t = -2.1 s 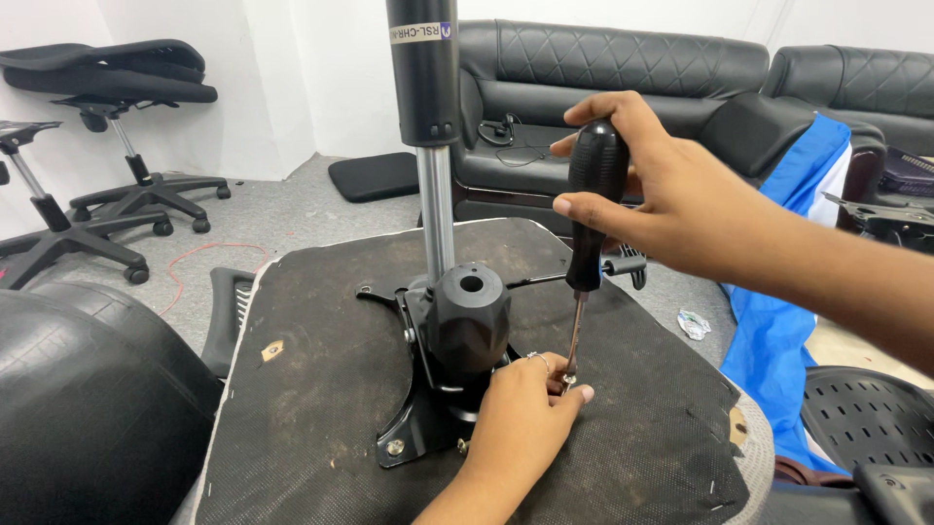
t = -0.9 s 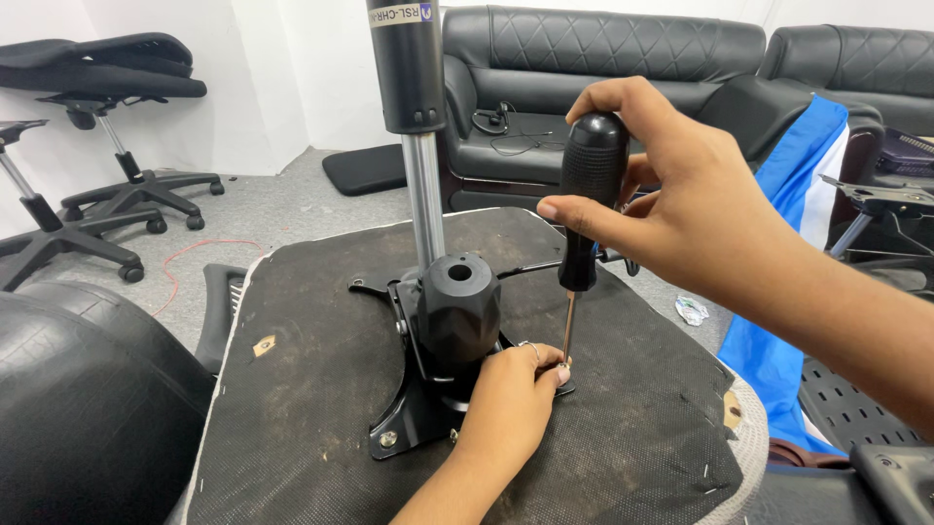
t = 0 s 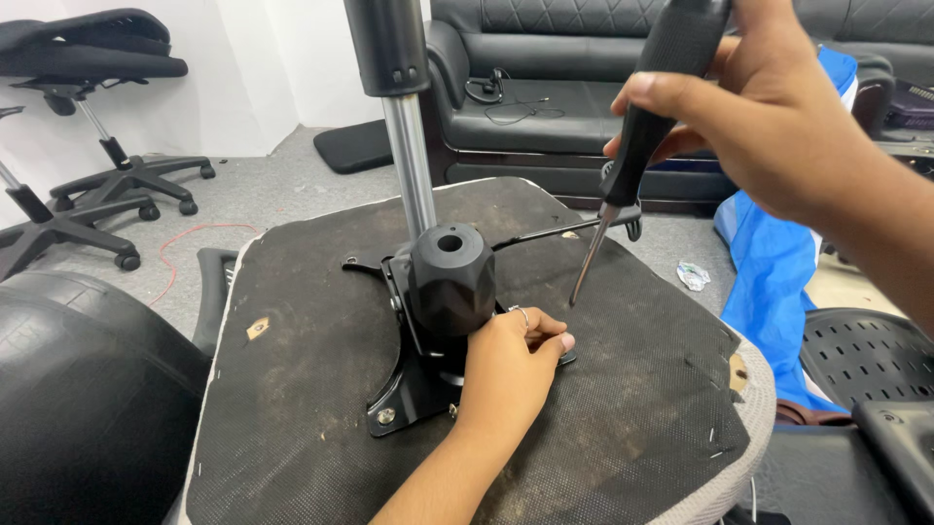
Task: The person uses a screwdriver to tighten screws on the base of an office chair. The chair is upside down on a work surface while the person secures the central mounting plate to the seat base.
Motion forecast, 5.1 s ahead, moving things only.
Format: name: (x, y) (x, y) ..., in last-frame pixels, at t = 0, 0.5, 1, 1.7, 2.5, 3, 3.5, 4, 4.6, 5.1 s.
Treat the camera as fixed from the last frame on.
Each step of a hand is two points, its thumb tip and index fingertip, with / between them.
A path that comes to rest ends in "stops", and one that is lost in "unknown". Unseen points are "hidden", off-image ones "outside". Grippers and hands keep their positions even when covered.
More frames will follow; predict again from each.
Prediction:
black-handled screwdriver: (636, 150) (622, 177) (639, 176) (620, 211) (620, 195) (618, 189) (617, 189) (610, 196) (608, 197) (593, 199)
left hand: (568, 336)/(562, 330) (563, 333)/(565, 328) (554, 338)/(553, 326) (546, 335)/(555, 327) (553, 340)/(550, 317) (548, 343)/(558, 328) (557, 343)/(553, 336) stops
right hand: (654, 95)/outside (619, 123)/(640, 14) (639, 127)/(660, 27) (613, 165)/(624, 74) (625, 146)/(641, 48) (629, 139)/(644, 40) (627, 133)/(645, 35) (607, 152)/(633, 55) (625, 138)/(620, 63) (580, 149)/(597, 64)

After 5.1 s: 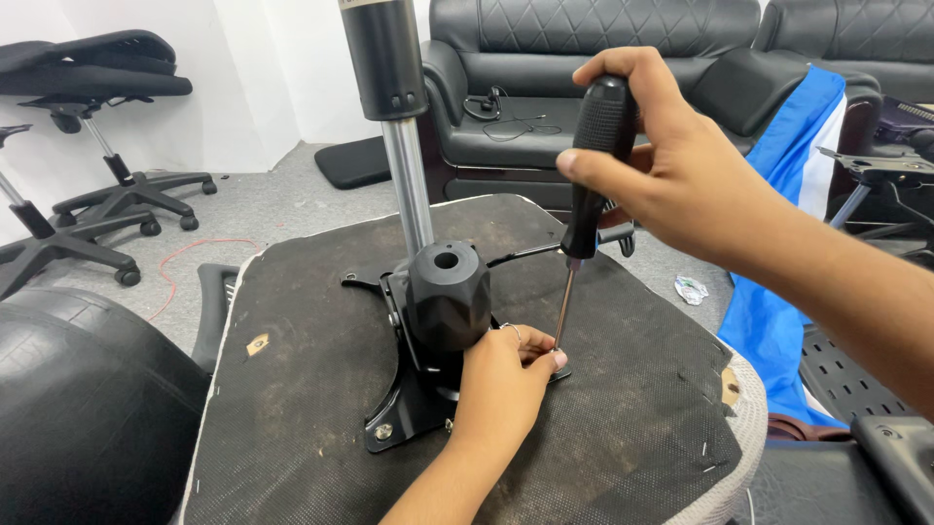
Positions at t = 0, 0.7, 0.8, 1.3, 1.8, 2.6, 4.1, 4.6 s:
right hand: (572, 169)/(587, 88) (542, 165)/(591, 74) (557, 170)/(601, 76) (603, 134)/(554, 67) (577, 149)/(563, 82) (586, 161)/(577, 102) (582, 184)/(574, 121) (573, 168)/(573, 104)

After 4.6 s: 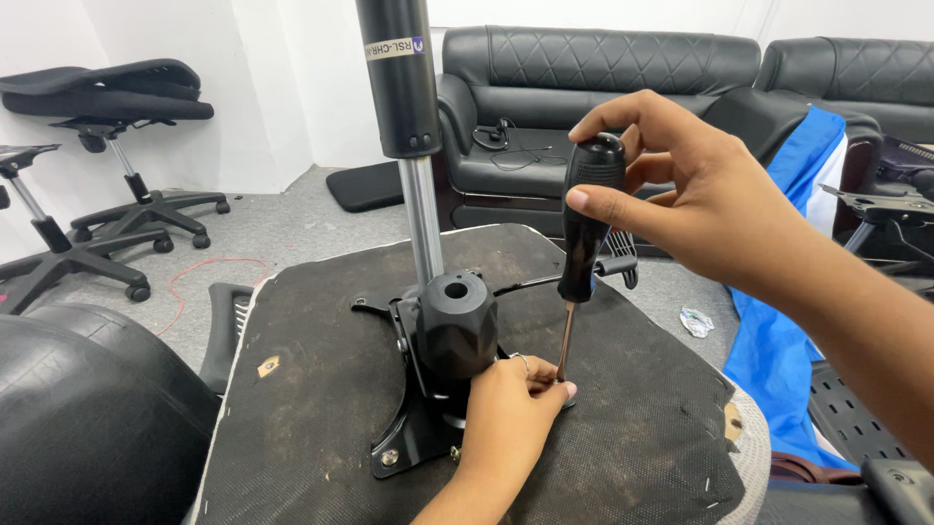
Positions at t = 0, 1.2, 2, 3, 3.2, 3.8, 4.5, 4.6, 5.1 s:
right hand: (581, 207)/(582, 146) (565, 223)/(559, 145) (567, 218)/(573, 141) (567, 216)/(570, 129) (553, 226)/(585, 132) (561, 220)/(599, 136) (560, 217)/(565, 129) stops

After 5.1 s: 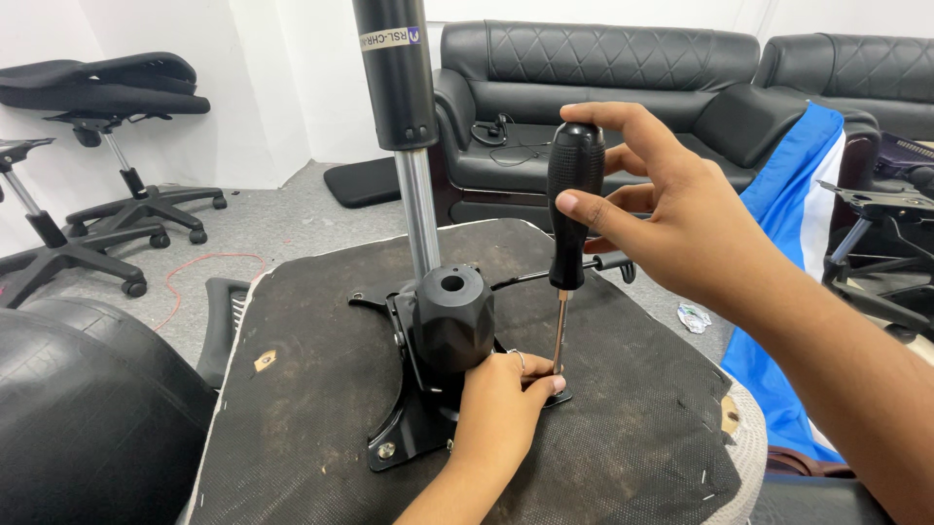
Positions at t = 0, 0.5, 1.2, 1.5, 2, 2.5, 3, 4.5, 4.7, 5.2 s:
right hand: (564, 207)/(569, 118) (561, 212)/(563, 121) (561, 220)/(598, 129) (566, 208)/(593, 125) (568, 206)/(571, 122) (583, 197)/(568, 125) (603, 197)/(579, 124) (555, 222)/(563, 131) (569, 207)/(581, 130) (573, 214)/(566, 120)

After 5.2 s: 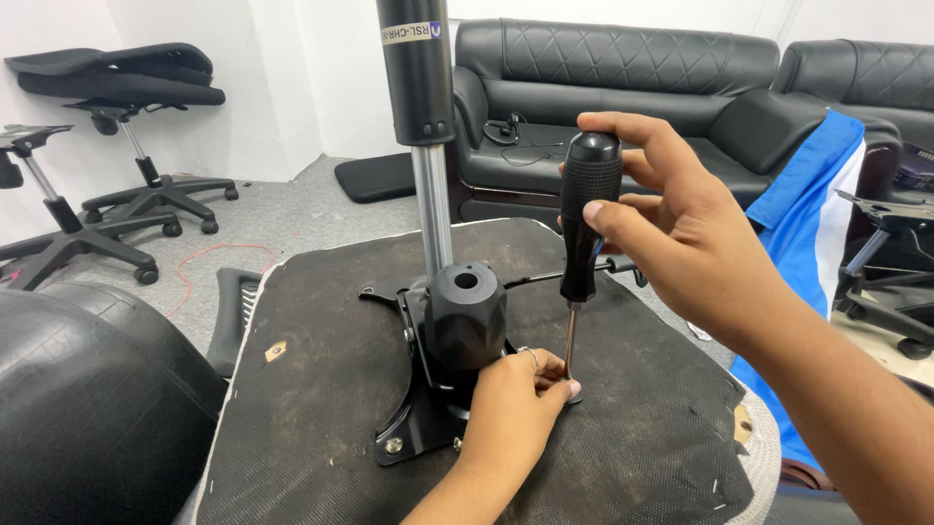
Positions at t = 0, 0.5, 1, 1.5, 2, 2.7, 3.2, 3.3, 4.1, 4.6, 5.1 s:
right hand: (590, 216)/(586, 122) (606, 221)/(589, 127) (574, 236)/(570, 128) (568, 239)/(571, 139) (568, 234)/(582, 135) (581, 231)/(575, 118) (575, 230)/(570, 127) (579, 225)/(580, 127) (579, 233)/(583, 129) (586, 231)/(604, 135) (589, 236)/(617, 139)

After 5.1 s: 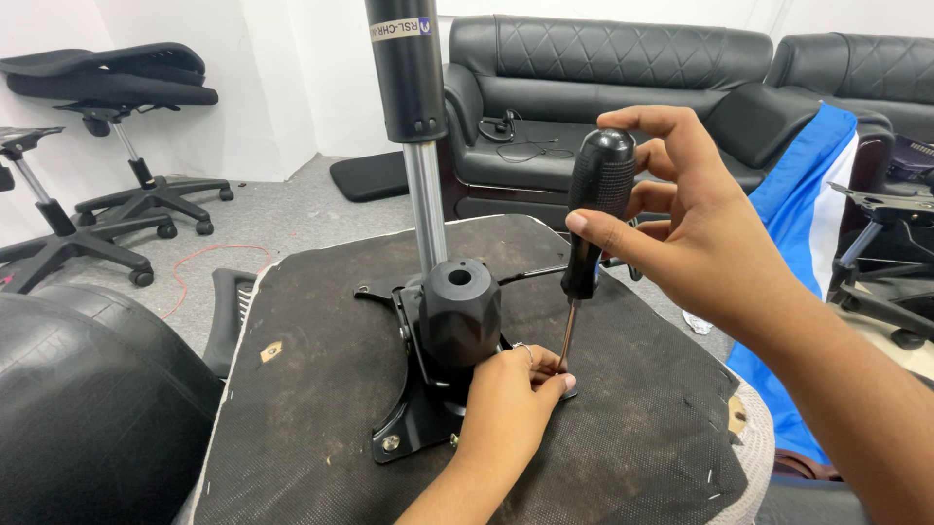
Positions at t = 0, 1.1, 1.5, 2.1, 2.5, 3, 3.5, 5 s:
right hand: (583, 229)/(610, 132) (583, 217)/(585, 127) (571, 220)/(563, 128) (585, 205)/(567, 132) (578, 210)/(561, 134) (585, 213)/(580, 142) (563, 212)/(557, 137) (572, 207)/(557, 121)

